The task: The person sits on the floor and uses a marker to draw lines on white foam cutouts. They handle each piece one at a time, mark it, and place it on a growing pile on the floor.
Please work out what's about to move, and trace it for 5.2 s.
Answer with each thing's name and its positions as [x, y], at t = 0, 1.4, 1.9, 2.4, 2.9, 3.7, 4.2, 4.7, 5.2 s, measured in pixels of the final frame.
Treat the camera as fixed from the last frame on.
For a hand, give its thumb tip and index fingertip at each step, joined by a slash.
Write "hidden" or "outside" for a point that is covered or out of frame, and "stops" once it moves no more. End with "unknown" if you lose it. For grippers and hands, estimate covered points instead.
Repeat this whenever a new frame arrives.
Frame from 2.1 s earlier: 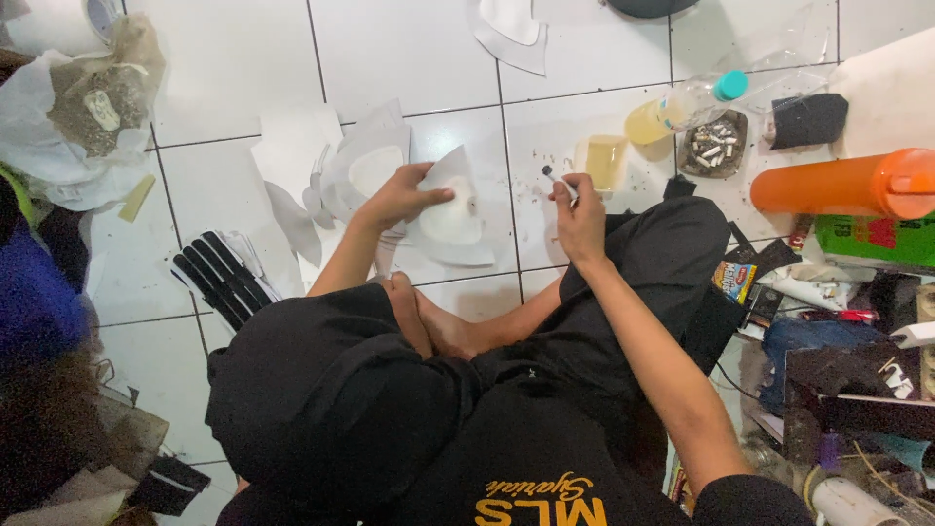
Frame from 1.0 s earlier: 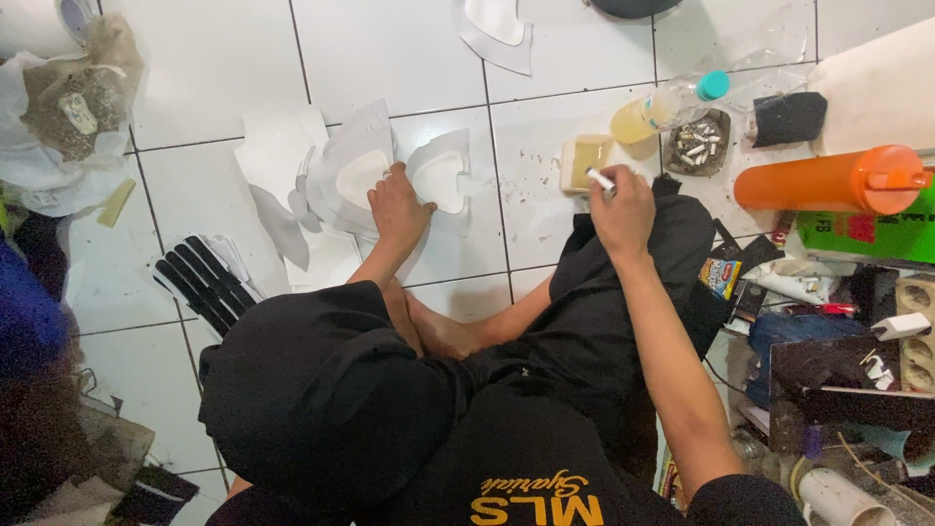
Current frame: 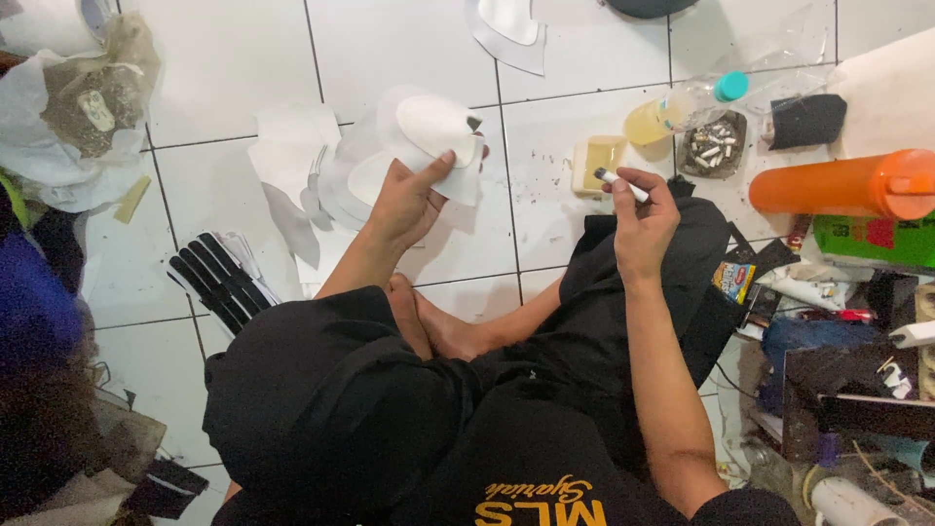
white marker with dark tip: [621, 184] [585, 198] [546, 185] [540, 182] [537, 191] [533, 198] [537, 196] [541, 194] [564, 179]
white layered foam cutout: [434, 136] [435, 172] [458, 178] [460, 183] [462, 185] [467, 185] stops
left hand: [462, 151]/[454, 126] [468, 179]/[449, 156] [488, 200]/[473, 168] [493, 206]/[476, 168] [493, 203]/[478, 173] [496, 206]/[485, 177] [500, 208]/[491, 175] [495, 207]/[494, 184] [487, 216]/[484, 196]
right hand: [620, 181]/[620, 173] [592, 183]/[585, 200] [526, 186]/[537, 173] [522, 183]/[530, 170] [518, 192]/[523, 181] [519, 202]/[519, 189] [531, 197]/[525, 192] [536, 196]/[530, 191] [557, 181]/[554, 172]

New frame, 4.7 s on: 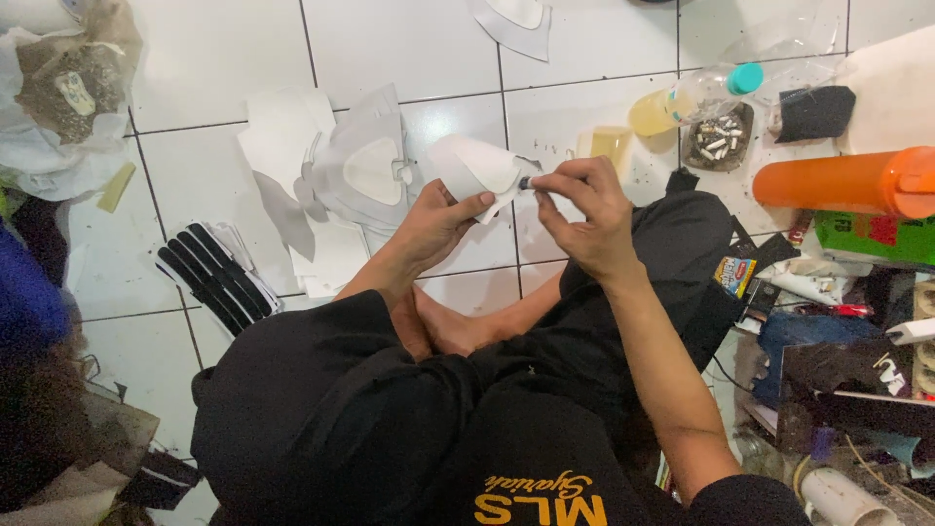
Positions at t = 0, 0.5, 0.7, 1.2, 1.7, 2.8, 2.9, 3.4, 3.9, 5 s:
white marker with dark tip: [545, 184] [569, 168] [537, 185] [536, 187] [529, 199] [523, 217] [541, 197] [528, 200] [535, 187] [553, 207]
white layered foam cutout: [472, 169] [472, 173] [471, 176] [472, 179] [471, 176] [463, 165] [466, 161] [468, 160] [467, 162] [408, 70]
left hand: [496, 197]/[495, 171] [487, 205]/[483, 183] [501, 195]/[490, 166] [503, 198]/[493, 171] [486, 197]/[479, 181] [480, 179]/[471, 163] [478, 183]/[472, 168] [486, 179]/[479, 161] [480, 187]/[472, 170] [438, 70]/[410, 72]
right hand: [540, 186]/[534, 181] [562, 170]/[560, 161] [531, 188]/[528, 174] [532, 189]/[522, 180] [527, 201]/[517, 193] [508, 216]/[509, 204] [527, 192]/[527, 181] [514, 195]/[521, 193] [527, 183]/[522, 171] [540, 212]/[541, 198]

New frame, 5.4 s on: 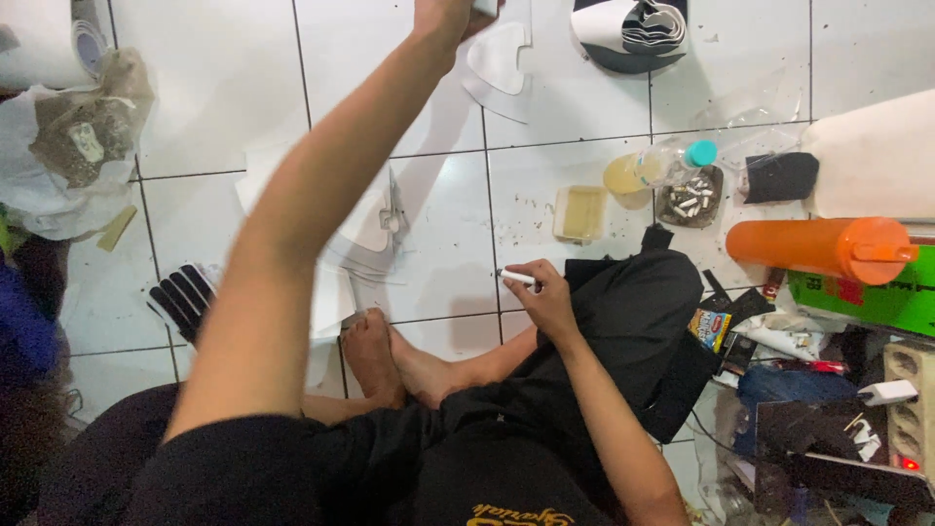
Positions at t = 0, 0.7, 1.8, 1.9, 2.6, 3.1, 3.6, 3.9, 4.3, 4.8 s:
white marker with dark tip: [519, 278] [519, 273] [577, 258] [581, 253] [566, 240] [572, 276] [562, 280] [562, 276] [538, 286] [579, 264]
white layered foam cutout: [484, 7] [492, 46] [453, 153] stops
white layered foam cutout: [370, 222] [370, 222] [370, 222] [370, 222] [345, 238] [347, 237] [371, 355] [397, 363] [383, 354] [404, 369]
left hand: outside/[455, 4] [498, 81]/[490, 82] [335, 189]/[329, 195] [354, 230]/[355, 216] [362, 237]/[335, 191] [352, 248]/[349, 236] [399, 361]/[412, 318] [418, 373]/[427, 328] [411, 360]/[422, 320] [434, 356]/[454, 349]
right hand: [503, 281]/[507, 267] [504, 274]/[507, 263] [564, 260]/[577, 250] [570, 253]/[580, 248] [558, 241]/[562, 237] [565, 280]/[576, 277] [556, 283]/[564, 295] [552, 278]/[557, 288] [532, 290]/[542, 282] [579, 263]/[575, 257]

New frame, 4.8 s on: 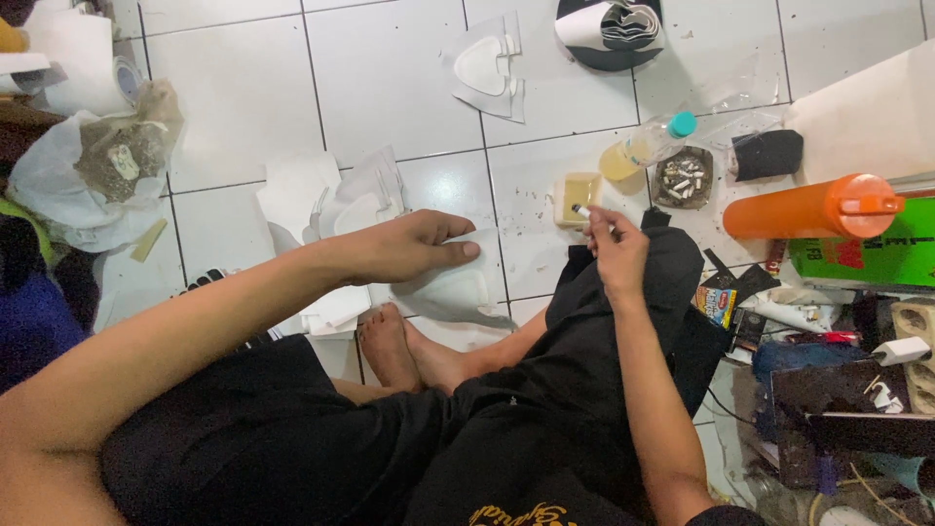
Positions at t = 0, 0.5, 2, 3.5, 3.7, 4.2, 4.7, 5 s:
white marker with dark tip: [593, 216] [598, 257] [576, 303] [577, 304] [581, 288] [587, 295] [572, 316] [577, 306]
white layered foam cutout: [450, 282] [486, 296] [491, 299] [472, 320] stops
left hand: [478, 255]/[491, 264] [511, 251]/[521, 263] [512, 249]/[517, 262] [512, 246]/[512, 260] [518, 255]/[518, 273] [516, 255]/[519, 278] [518, 256]/[513, 281] [520, 261]/[515, 290]
right hand: [594, 215]/[589, 212] [589, 260]/[593, 242] [548, 304]/[554, 299] [552, 301]/[556, 294] [557, 282]/[562, 273] [562, 294]/[567, 282] [545, 314]/[547, 311] [547, 306]/[549, 300]

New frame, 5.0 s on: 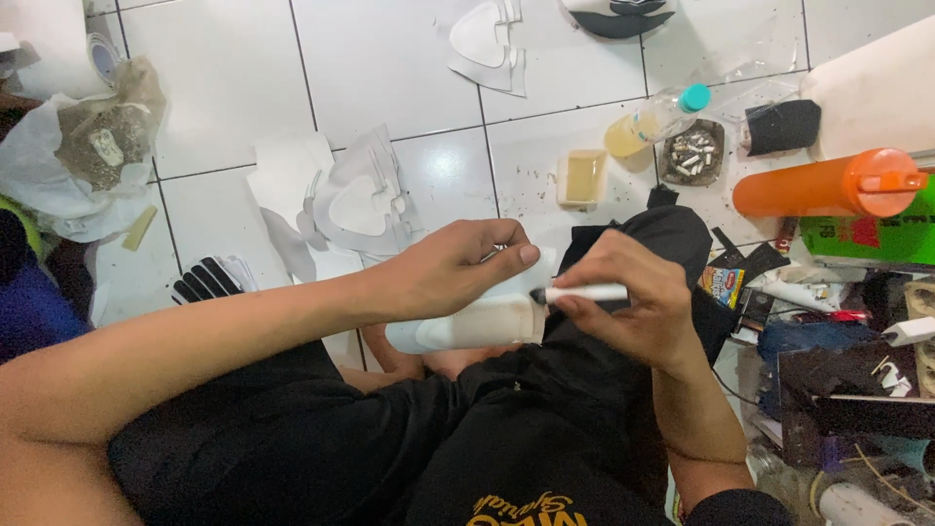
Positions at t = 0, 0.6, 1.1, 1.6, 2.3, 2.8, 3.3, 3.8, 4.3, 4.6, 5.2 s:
white marker with dark tip: [583, 294] [592, 281] [599, 296] [590, 283] [583, 304] [580, 318] [567, 362] [499, 270] [597, 180] [583, 182] [584, 216]
white layered foam cutout: [472, 319] [469, 317] [466, 313] [467, 318] [469, 307] [468, 299] [461, 249] [476, 203] [412, 170] [404, 163] [410, 171]
left hand: [522, 246]/[517, 275] [517, 237]/[509, 270] [519, 242]/[511, 274] [519, 246]/[520, 276] [513, 223]/[515, 251] [498, 201]/[508, 232] [481, 128]/[496, 158] [462, 193]/[504, 181] [445, 184]/[442, 153] [431, 187]/[423, 152] [440, 184]/[425, 149]
right hand: [551, 294]/[553, 288] [563, 273]/[569, 267] [572, 290]/[574, 283] [564, 276]/[568, 271] [561, 302]/[560, 292] [559, 311]/[558, 307] [563, 386]/[553, 374] [486, 283]/[479, 274] [589, 185]/[595, 176] [579, 184]/[581, 180] [579, 217]/[589, 220]

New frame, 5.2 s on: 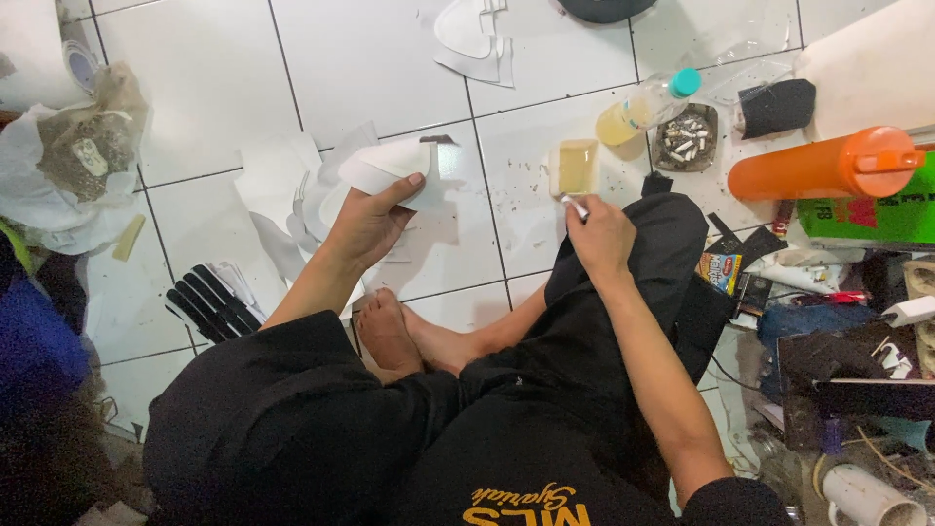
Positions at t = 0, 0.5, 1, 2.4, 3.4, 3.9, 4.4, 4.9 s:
white marker with dark tip: [576, 206] [587, 207] [547, 198] [517, 219] [507, 237] [517, 207] [516, 214] [510, 238]
white layered foam cutout: [394, 168] [403, 169] [431, 189] [440, 192] [432, 184] [434, 182] [434, 183] [427, 178]
left hand: [425, 180]/[409, 144] [433, 187]/[419, 148] [466, 218]/[451, 172] [477, 213]/[461, 165] [468, 196]/[445, 165] [474, 198]/[445, 164] [475, 196]/[445, 166] [469, 191]/[442, 161]
right hand: [570, 207]/[581, 209] [581, 209]/[590, 209] [533, 200]/[536, 183] [499, 219]/[501, 214] [493, 230]/[497, 234] [507, 193]/[508, 207] [502, 206]/[505, 214] [498, 231]/[502, 235]

